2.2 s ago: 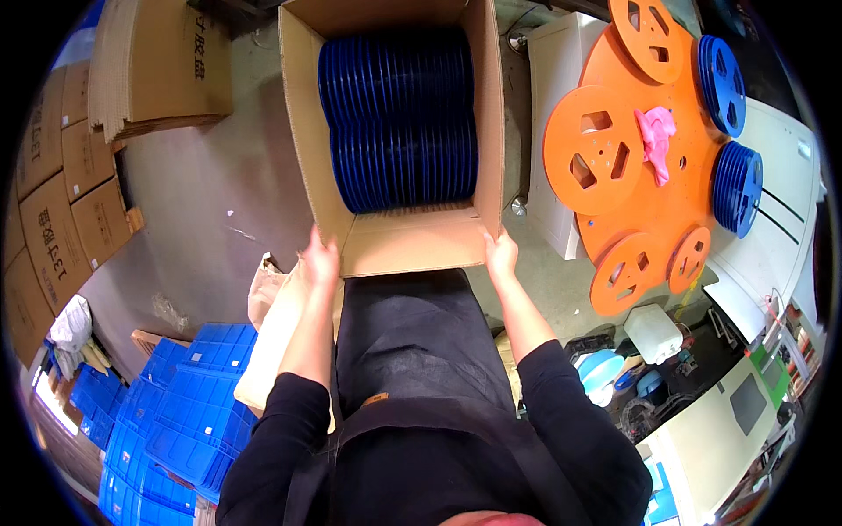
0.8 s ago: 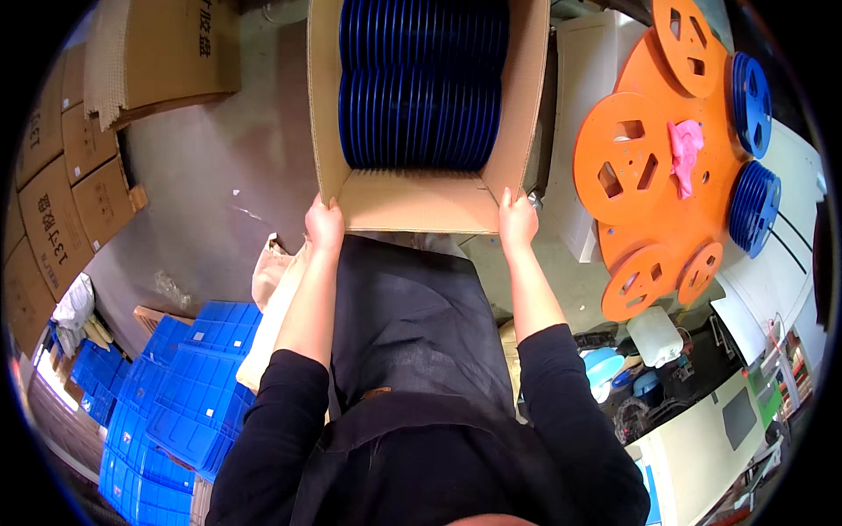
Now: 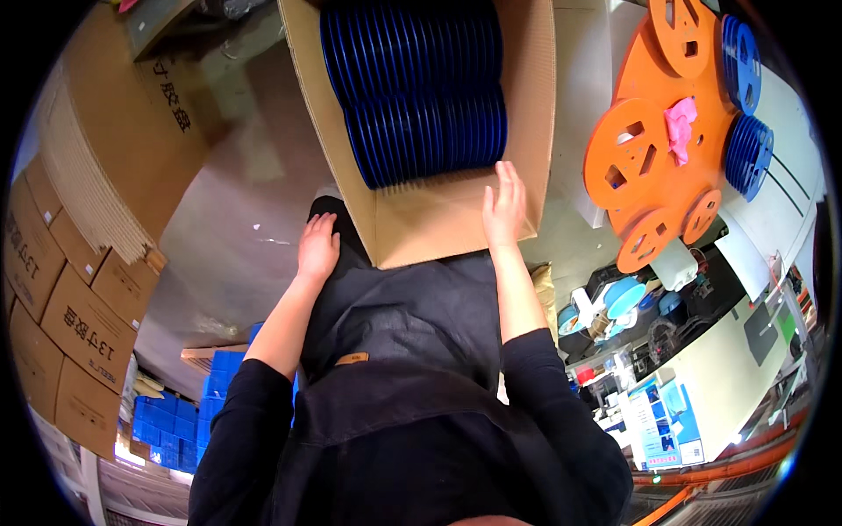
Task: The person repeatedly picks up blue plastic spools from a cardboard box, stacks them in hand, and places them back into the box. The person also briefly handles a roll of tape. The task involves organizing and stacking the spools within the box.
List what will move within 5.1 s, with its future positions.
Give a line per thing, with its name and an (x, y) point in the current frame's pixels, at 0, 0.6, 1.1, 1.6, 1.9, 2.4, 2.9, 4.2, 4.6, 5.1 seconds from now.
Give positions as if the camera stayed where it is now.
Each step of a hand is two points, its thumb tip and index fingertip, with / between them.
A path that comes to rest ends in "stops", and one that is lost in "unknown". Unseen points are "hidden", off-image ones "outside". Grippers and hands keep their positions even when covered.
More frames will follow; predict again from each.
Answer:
blue plastic spool: hidden (450, 127) (392, 176) (374, 164) (366, 176) (343, 204) (358, 220) (396, 181) (383, 199) (358, 199)
blue plastic spool: hidden hidden hidden hidden (423, 133) (427, 139) (575, 173) (419, 178) (403, 199) (374, 199)
left hand: (339, 236)/(336, 215) (357, 242)/(353, 224) (425, 308)/(407, 265) (351, 279)/(341, 239) (350, 275)/(338, 233) (354, 276)/(323, 235) (378, 305)/(348, 266) (426, 280)/(376, 233) (397, 288)/(364, 237) (359, 280)/(332, 244)
right hand: (495, 186)/(509, 165) (451, 135)/(459, 133) (420, 296)/(436, 299) (447, 154)/(448, 151) (419, 140)/(425, 135) (459, 174)/(463, 156) (640, 258)/(636, 238) (408, 286)/(410, 239) (507, 160)/(503, 149) (492, 135)/(498, 124)

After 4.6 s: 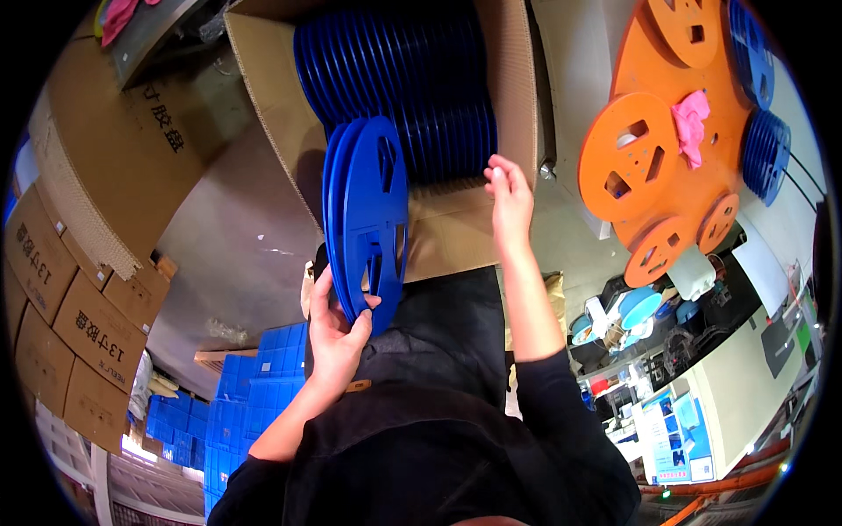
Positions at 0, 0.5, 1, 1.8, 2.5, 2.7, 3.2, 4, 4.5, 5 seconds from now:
blue plastic spool: (351, 221) (333, 219) (323, 217) (192, 223) (429, 174) (523, 168) (481, 103) (471, 98) (517, 158) (554, 165)
blue plastic spool: (372, 221) (350, 218) (339, 217) (236, 227) (499, 257) (547, 182) (495, 101) (475, 97) (535, 155) (573, 158)
pair of blue plastic spools: hidden (484, 135) (492, 132) (371, 75) (318, 50) (303, 44) (315, 59) (318, 116) stops
left hand: (366, 314)/(332, 261) (331, 303)/(307, 265) (333, 299)/(302, 258) (230, 407)/(188, 359) outside/(279, 456) (499, 231)/(470, 146) (456, 82)/(450, 59) (457, 93)/(445, 68) (483, 135)/(477, 114) (484, 153)/(494, 133)
right hand: (496, 172)/(493, 160) (488, 143)/(495, 131) (498, 138)/(497, 142) (373, 112)/(383, 113) (308, 184)/(322, 138) (294, 192)/(310, 147) (306, 205)/(318, 163) (447, 195)/(492, 144) (542, 237)/(555, 222) (581, 249)/(600, 236)

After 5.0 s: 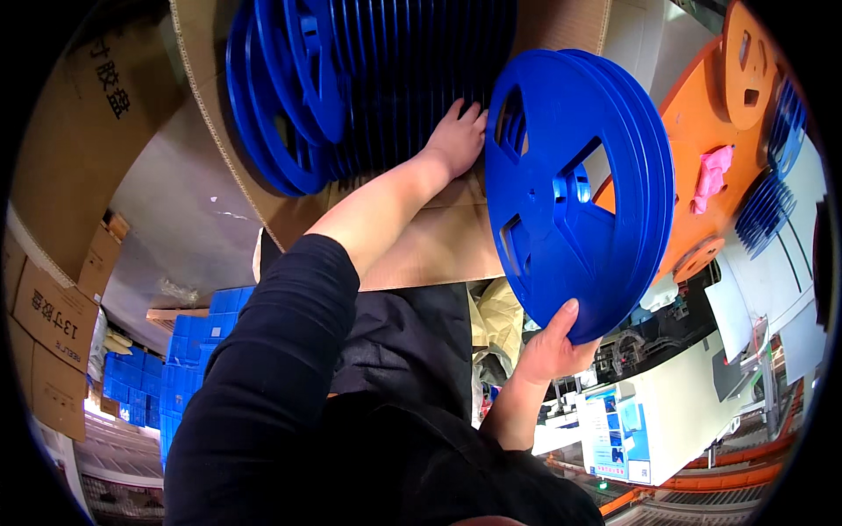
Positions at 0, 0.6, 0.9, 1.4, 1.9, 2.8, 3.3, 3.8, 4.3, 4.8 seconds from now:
blue plastic spool: (563, 195) (505, 154) (486, 144) hidden hidden hidden hidden hidden hidden hidden
blue plastic spool: (588, 192) (523, 151) (504, 143) (510, 137) hidden hidden hidden hidden hidden hidden
pair of blue plastic spools: (286, 85) (286, 85) (286, 85) (286, 85) (286, 85) (304, 77) (300, 94) (503, 165) (522, 164) (506, 154)
left hand: (471, 144)/(487, 122) (446, 147)/(460, 129) (440, 148)/(455, 130) (439, 149)/(454, 133) (424, 218)/(429, 183) (367, 262)/(367, 234) (362, 271)/(361, 244) (364, 191)/(362, 176) (379, 125)/(381, 90) (365, 131)/(374, 104)
right hand: (573, 302)/(596, 289) (523, 215)/(545, 203) (504, 195)/(527, 180) (517, 190)/(534, 176) (385, 198)/(421, 149) (269, 94)/(305, 44) (277, 158)/(309, 126) (539, 294)/(552, 271) (533, 287)/(540, 268) (522, 284)/(535, 264)

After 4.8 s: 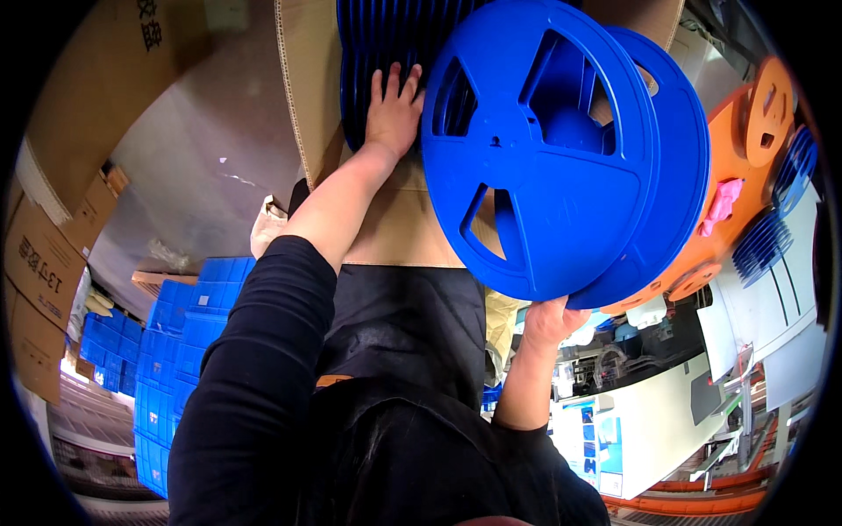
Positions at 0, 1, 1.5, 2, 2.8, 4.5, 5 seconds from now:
pair of blue plastic spools: (559, 151) (535, 121) (516, 113) (570, 149) (592, 156) hidden hidden
left hand: (413, 106)/(426, 82) (409, 166)/(433, 151) (406, 166)/(433, 152) (437, 194)/(445, 168) (446, 124)/(464, 106) unknown
right hand: (561, 273)/(573, 256) (531, 234)/(533, 222) (514, 213)/(517, 201) (570, 265)/(571, 229) (581, 288)/(581, 241) (407, 258)/(437, 228) (452, 111)/(464, 102)

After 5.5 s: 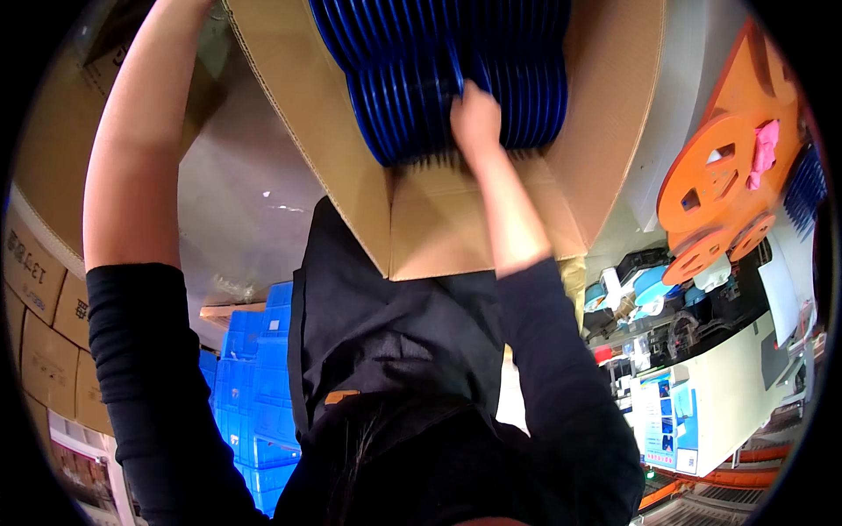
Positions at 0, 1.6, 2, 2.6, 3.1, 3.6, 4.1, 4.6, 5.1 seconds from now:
blue plastic spool: (463, 89) (480, 99) (479, 96) (574, 188) (570, 166) (436, 104) (402, 77) (354, 44) (347, 26)
blue plastic spool: hidden hidden hidden hidden (380, 114) (380, 111) (390, 113) (414, 177) (469, 330)
right hand: (459, 105)/(462, 93) (475, 108)/(483, 99) (479, 104)/(483, 98) (659, 297)/(646, 276) (645, 307)/(635, 267) (530, 189)/(514, 155) (463, 123)/(455, 91) (354, 16)/outside (351, 16)/outside

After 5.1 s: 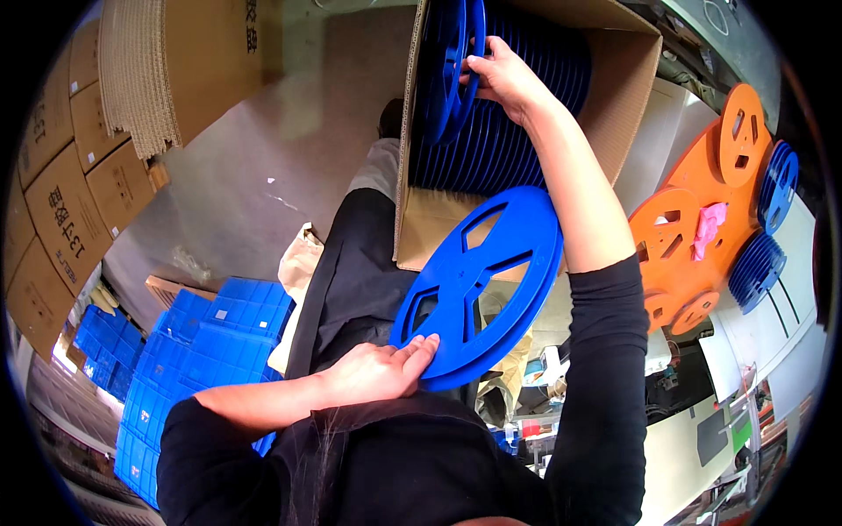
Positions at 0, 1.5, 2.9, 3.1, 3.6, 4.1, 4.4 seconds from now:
blue plastic spool: (457, 63) (433, 94) hidden hidden hidden hidden hidden
blue plastic spool: (478, 287) (496, 288) (589, 222) (590, 218) (552, 171) (496, 145) (496, 145)
left hand: (409, 371)/(432, 336) (443, 347)/(468, 321) (475, 133)/(492, 115) (463, 155)/(471, 143) (471, 210)/(481, 189) (467, 234)/(467, 218) (454, 246)/(465, 229)
right hand: (466, 59)/(467, 46) (441, 131)/(453, 108) (596, 311)/(582, 284) (595, 310)/(581, 283) (556, 245)/(539, 230) (509, 225)/(532, 205) (478, 276)/(493, 249)

